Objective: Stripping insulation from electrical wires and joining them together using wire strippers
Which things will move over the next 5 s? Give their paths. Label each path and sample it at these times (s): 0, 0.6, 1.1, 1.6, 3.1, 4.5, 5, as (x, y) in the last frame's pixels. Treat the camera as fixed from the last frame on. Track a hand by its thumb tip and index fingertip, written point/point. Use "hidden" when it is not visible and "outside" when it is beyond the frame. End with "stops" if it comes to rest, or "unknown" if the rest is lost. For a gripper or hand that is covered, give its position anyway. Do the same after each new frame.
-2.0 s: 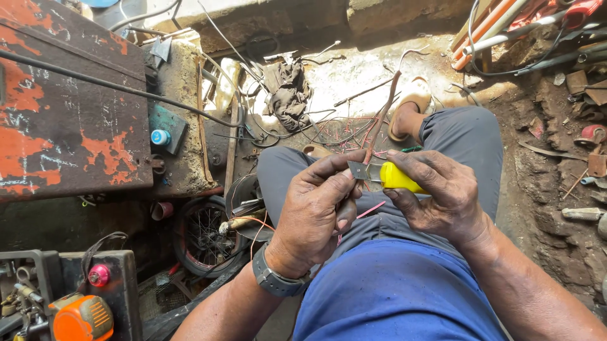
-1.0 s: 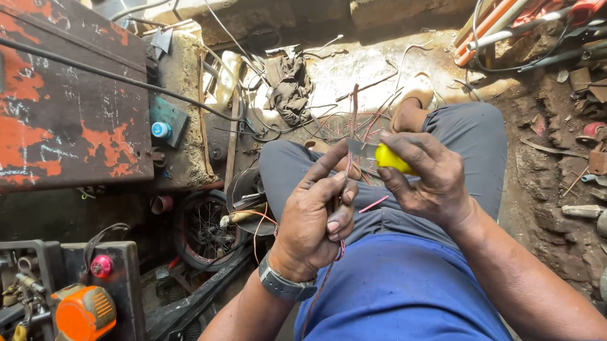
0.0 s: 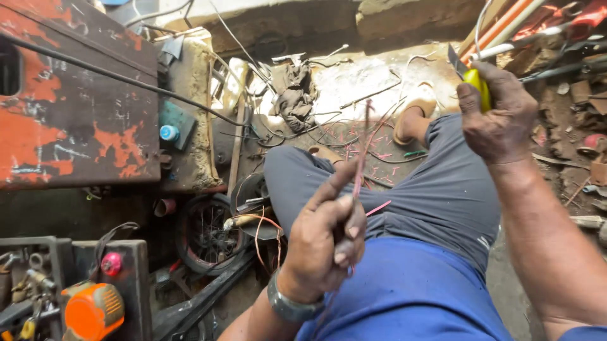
yellow utility knife: (476, 85) (430, 140) (395, 167) (401, 166) (398, 168) (415, 126) (407, 145)
thin copper wire with pink insulation: (357, 189) (368, 169) (362, 180) (367, 180) (364, 188) (351, 208) (355, 209)
left hand: (350, 201)/(358, 160) (359, 172)/(367, 141) (354, 172)/(365, 139) (359, 171)/(368, 136) (362, 183)/(369, 148) (361, 184)/(360, 148) (370, 168)/(379, 139)
right hand: (464, 82)/(475, 64) (417, 140)/(423, 117) (375, 166)/(375, 148) (384, 165)/(382, 148) (381, 170)/(379, 151) (404, 130)/(396, 100) (411, 103)/(396, 95)

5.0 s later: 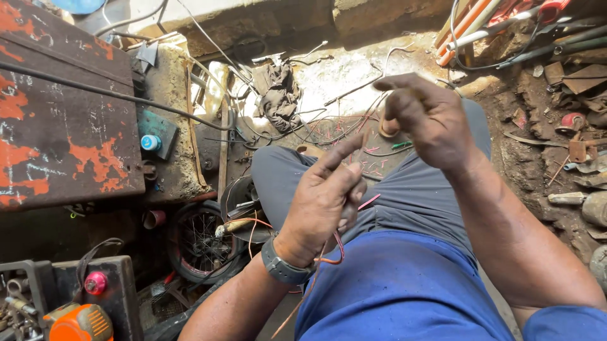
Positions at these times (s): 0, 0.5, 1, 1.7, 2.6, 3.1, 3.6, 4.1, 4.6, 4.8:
yellow utility knife: (390, 140) (383, 160) (383, 161) (382, 163) (379, 173) (378, 155) (383, 123) (408, 149) (358, 173) (360, 176)
thin copper wire with pink insulation: (343, 208) (331, 207) (336, 237) (337, 225) (333, 241) (329, 242) (321, 224) (308, 226) (331, 190) (336, 178)
left hand: (355, 166)/(362, 136) (343, 167)/(353, 129) (346, 190)/(350, 151) (349, 178)/(355, 137) (344, 200)/(348, 152) (339, 191)/(344, 152) (332, 176)/(340, 136) (308, 173)/(313, 134) (303, 94)/(301, 71) (322, 96)/(327, 71)
right hand: (391, 99)/(376, 91) (363, 164)/(359, 141) (469, 52)/(464, 52) (368, 172)/(363, 145) (371, 184)/(359, 156) (365, 167)/(356, 138) (355, 147)/(353, 120) (428, 109)/(389, 124) (329, 185)/(332, 166) (330, 180)/(335, 161)

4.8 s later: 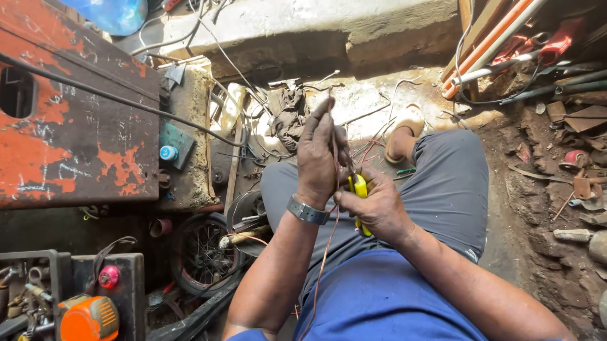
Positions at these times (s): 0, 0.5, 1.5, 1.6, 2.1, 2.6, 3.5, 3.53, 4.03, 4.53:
yellow utility knife: (359, 194) (378, 206) (386, 198) (386, 196) (378, 198) (376, 213) (319, 156) (320, 161) (339, 178) (93, 172)
thin copper wire with pink insulation: (337, 194) (372, 252) (376, 221) (373, 224) (358, 236) (367, 222) (356, 224) (358, 228) (348, 233) (322, 211)
left hand: (327, 119)/(334, 98) (297, 124)/(303, 130) (358, 86)/(364, 94) (348, 84)/(357, 100) (363, 144)/(332, 121) (391, 168)/(387, 154) (303, 87)/(302, 96) (304, 94)/(303, 103) (302, 117)/(307, 125) (77, 177)/(112, 171)
right hand: (331, 195)/(337, 178) (365, 174)/(360, 171) (373, 183)/(369, 179) (368, 184)/(365, 179) (360, 176)/(360, 173) (359, 169)/(364, 166) (352, 176)/(355, 171) (358, 171)/(359, 166) (359, 167)/(354, 164) (349, 147)/(356, 149)

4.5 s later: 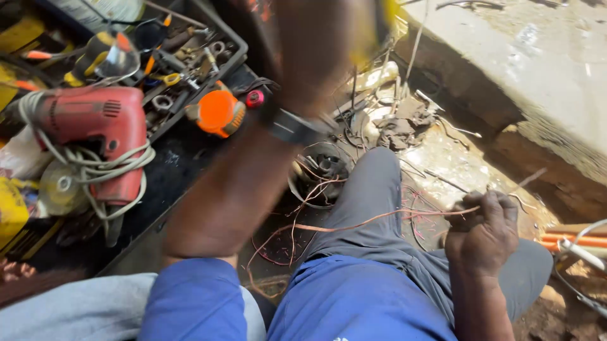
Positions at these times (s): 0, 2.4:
thin copper wire with pink insulation: (408, 212) (394, 198)
left hand: (369, 16)/(383, 36) (376, 195)/(376, 194)

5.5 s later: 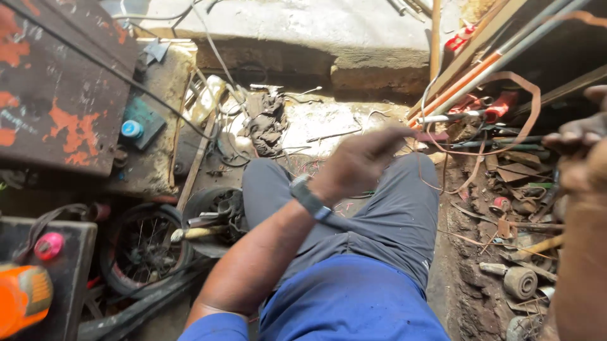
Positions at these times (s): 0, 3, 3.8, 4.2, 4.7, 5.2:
thin copper wire with pink insulation: (512, 118) hidden (363, 142) (366, 156) (373, 112) (328, 164)
left hand: (393, 147)/(406, 127) (441, 204)/(419, 129) (345, 154)/(346, 153) (375, 158)/(375, 158) (289, 162)/(300, 170) (305, 174)/(304, 178)

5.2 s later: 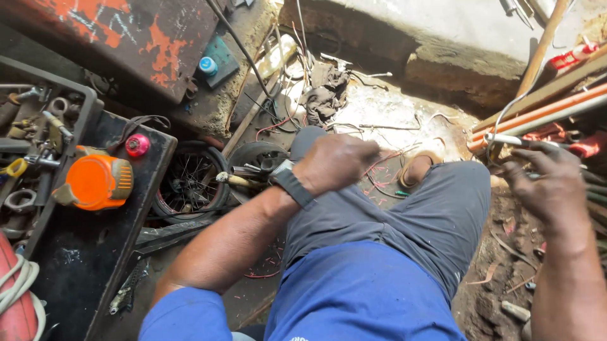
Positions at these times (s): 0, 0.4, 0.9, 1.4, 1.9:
thin copper wire with pink insulation: (398, 154) (397, 155) (377, 161) (370, 147) (357, 161)
left hand: (372, 158)/(368, 161) (384, 165)/(374, 169) (347, 160)/(330, 160) (339, 146)/(346, 163) (329, 170)/(315, 185)
right hand: (511, 162)/(513, 153) (429, 174)/(424, 173) (428, 174)/(425, 174) (405, 154)/(401, 150) (401, 146)/(390, 144)

